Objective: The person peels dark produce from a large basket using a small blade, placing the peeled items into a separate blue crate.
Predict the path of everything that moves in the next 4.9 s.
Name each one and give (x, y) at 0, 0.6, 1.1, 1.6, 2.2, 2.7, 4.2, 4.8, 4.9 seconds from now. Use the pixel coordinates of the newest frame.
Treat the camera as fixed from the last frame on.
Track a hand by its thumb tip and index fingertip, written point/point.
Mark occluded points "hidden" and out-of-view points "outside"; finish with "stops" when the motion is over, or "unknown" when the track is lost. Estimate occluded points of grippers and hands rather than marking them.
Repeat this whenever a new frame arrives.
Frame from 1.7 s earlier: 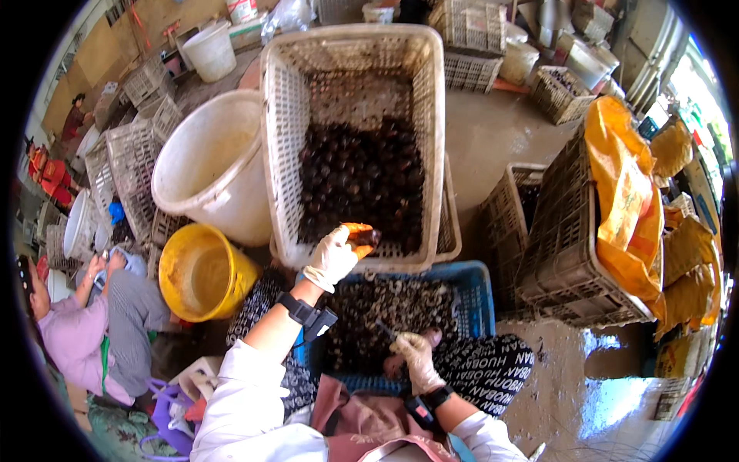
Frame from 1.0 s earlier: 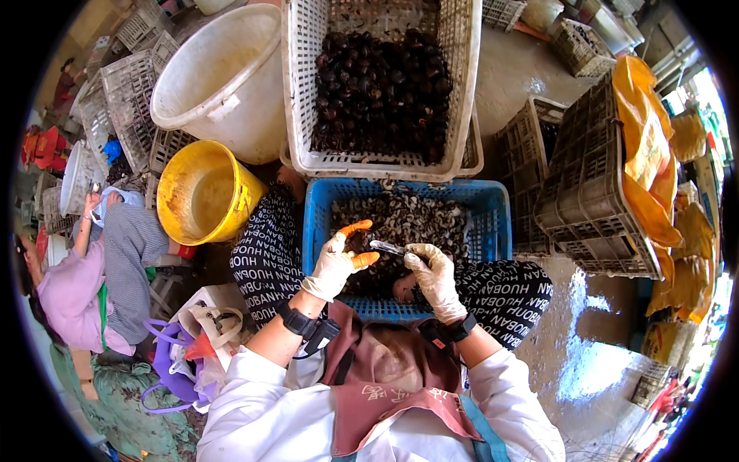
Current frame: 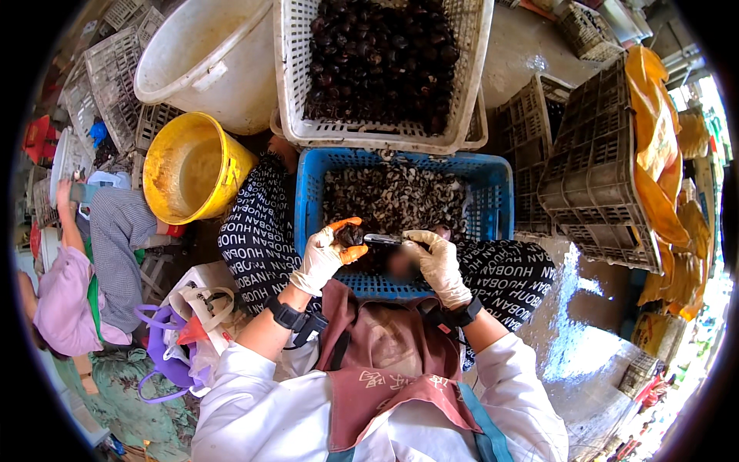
small metal peeling knife: (387, 239) (379, 249) (369, 233) (380, 245) (365, 232) (364, 248) (379, 248) (391, 237) (372, 253)
water chestnut: (350, 236) (352, 247) (361, 249) (352, 244) (367, 247) (365, 242) (369, 250) stops
left hand: (363, 250)/(360, 221) (365, 258)/(363, 238) (373, 255)/(370, 240) (365, 261)/(362, 228) (378, 257)/(373, 239) (374, 255)/(369, 229) (377, 269)/(376, 247) (377, 268)/(375, 246) (383, 267)/(376, 242)
right hand: (406, 244)/(407, 236) (397, 251)/(399, 245) (384, 240)/(381, 240) (403, 249)/(405, 238) (382, 236)/(382, 235) (384, 251)/(385, 241) (395, 252)/(394, 244) (406, 243)/(408, 238) (386, 257)/(387, 248)

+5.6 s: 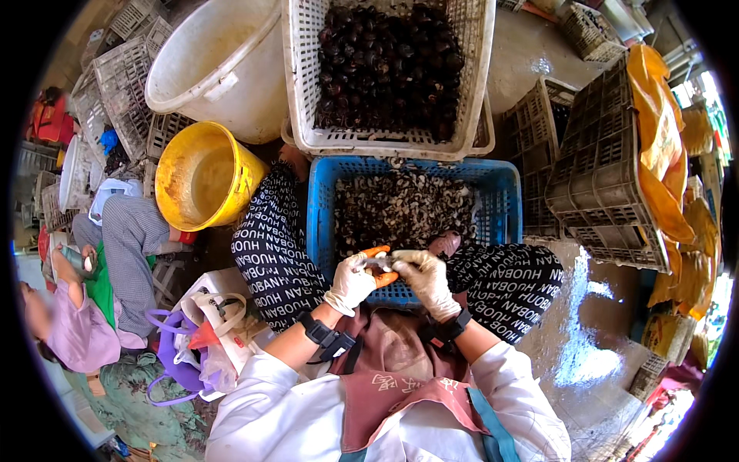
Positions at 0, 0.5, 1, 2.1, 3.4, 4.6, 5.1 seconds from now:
small metal peeling knife: (382, 262) (405, 246) (384, 263) (380, 263) (397, 246) (401, 234) (411, 236)
water chestnut: (380, 263) (378, 265) (379, 261) (374, 257) (381, 268) (379, 248) (381, 251)
left hand: (380, 263)/(386, 248) (387, 276)/(386, 254) (389, 274)/(389, 252) (387, 273)/(386, 247) (390, 286)/(393, 254) (381, 256)/(379, 238) (381, 256)/(385, 239)
right hand: (398, 263)/(398, 257) (418, 251)/(420, 245) (400, 267)/(401, 259) (393, 266)/(393, 257) (414, 251)/(416, 246) (417, 243)/(419, 236) (423, 244)/(423, 238)

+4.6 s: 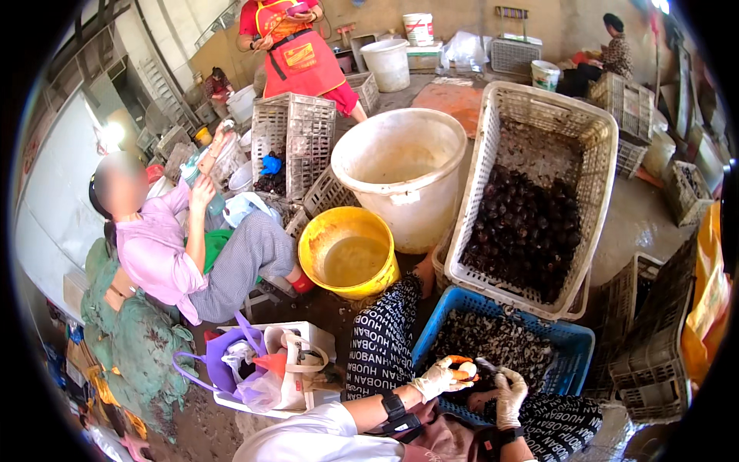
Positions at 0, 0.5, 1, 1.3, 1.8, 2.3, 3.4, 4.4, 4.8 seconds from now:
small metal peeling knife: (488, 366) (494, 370) (486, 370) (485, 370) (470, 375) (475, 373) (479, 373) (483, 372) (485, 370)
right hand: (497, 377)/(501, 372) (501, 379)/(503, 374) (496, 378)/(499, 373) (495, 379)/(498, 373) (482, 383)/(486, 376) (489, 382)/(492, 376) stops

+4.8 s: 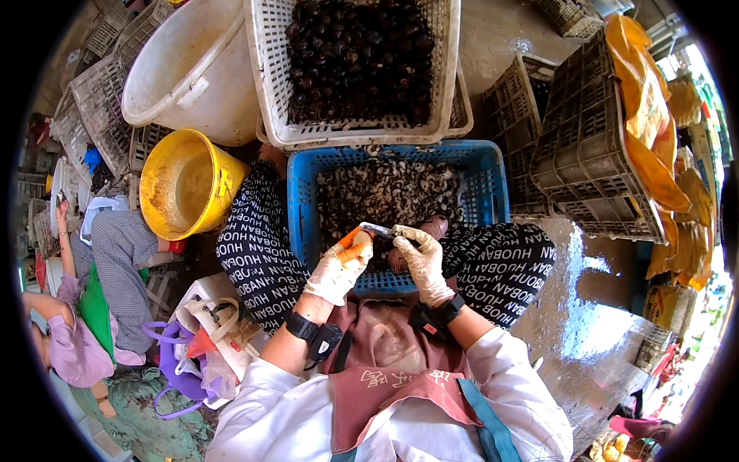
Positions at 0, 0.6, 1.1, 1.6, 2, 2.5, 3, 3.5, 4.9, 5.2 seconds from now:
small metal peeling knife: (380, 231) (387, 227) (362, 244) (384, 229) (366, 236) (367, 240) (369, 240) (382, 234) (400, 220) (393, 221)
left hand: (355, 242)/(364, 228) (357, 248)/(372, 239) (355, 245)/(368, 240) (356, 243)/(364, 228) (356, 245)/(362, 229) (355, 247)/(363, 228) (353, 246)/(363, 232) (362, 248)/(350, 211) (320, 112)/(323, 101) (329, 96)/(329, 82)
right hand: (396, 239)/(397, 230) (399, 237)/(399, 228) (385, 247)/(387, 235) (400, 237)/(400, 227) (388, 241)/(387, 230) (388, 241)/(387, 231) (391, 242)/(390, 233) (399, 239)/(400, 234) (410, 226)/(405, 235) (403, 228)/(398, 234)

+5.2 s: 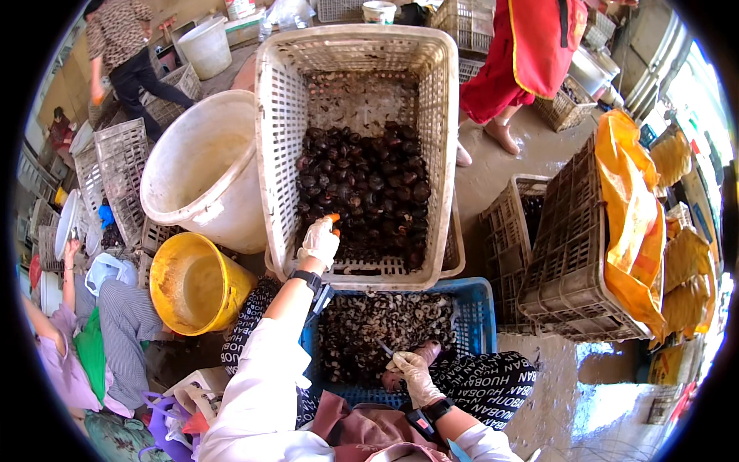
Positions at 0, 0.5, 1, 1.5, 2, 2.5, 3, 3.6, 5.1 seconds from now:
small metal peeling knife: (387, 350) (384, 350) (391, 343) (361, 359) (362, 369) (380, 355) (350, 361) (370, 369) (358, 377)
water chestnut: hidden hidden (349, 292) (358, 359) (355, 373) (358, 377) (355, 372) (344, 365) (353, 374)
left hand: (334, 230)/(335, 216) (340, 218)/(336, 204) (353, 303)/(353, 278) (368, 371)/(366, 354) (365, 383)/(365, 369) (358, 378)/(361, 369) (367, 383)/(357, 368) (345, 364)/(347, 351) (361, 380)/(362, 363)
right hand: (396, 357)/(391, 361) (395, 356)/(390, 365) (398, 348)/(393, 352) (375, 365)/(375, 357) (381, 373)/(381, 367) (391, 364)/(392, 360) (369, 368)/(368, 363) (388, 376)/(389, 370) (375, 381)/(377, 373)

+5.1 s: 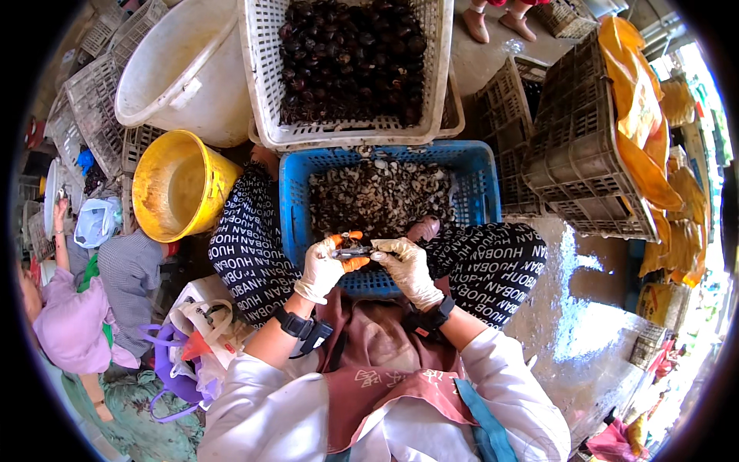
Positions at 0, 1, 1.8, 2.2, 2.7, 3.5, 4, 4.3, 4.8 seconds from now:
small metal peeling knife: (356, 252) (359, 249) (381, 221) (371, 237) (337, 245) (349, 245) (370, 240) (367, 239) (378, 234)
water chestnut: (350, 246) (353, 253) (351, 251) (349, 250) (334, 256) (346, 254) (353, 255) (350, 248) (356, 253)
left hand: (360, 252)/(359, 234) (365, 262)/(358, 247) (363, 260)/(362, 241) (355, 259)/(354, 236) (345, 261)/(348, 241) (337, 255)/(345, 242) (353, 255)/(355, 242) (351, 252)/(356, 235) (354, 254)/(359, 244)
right hand: (374, 255)/(376, 245) (380, 251)/(380, 242) (400, 229)/(400, 222) (388, 241)/(390, 235) (359, 248)/(359, 240) (368, 248)/(369, 241) (387, 243)/(388, 233) (385, 242)/(385, 232) (392, 240)/(392, 230)

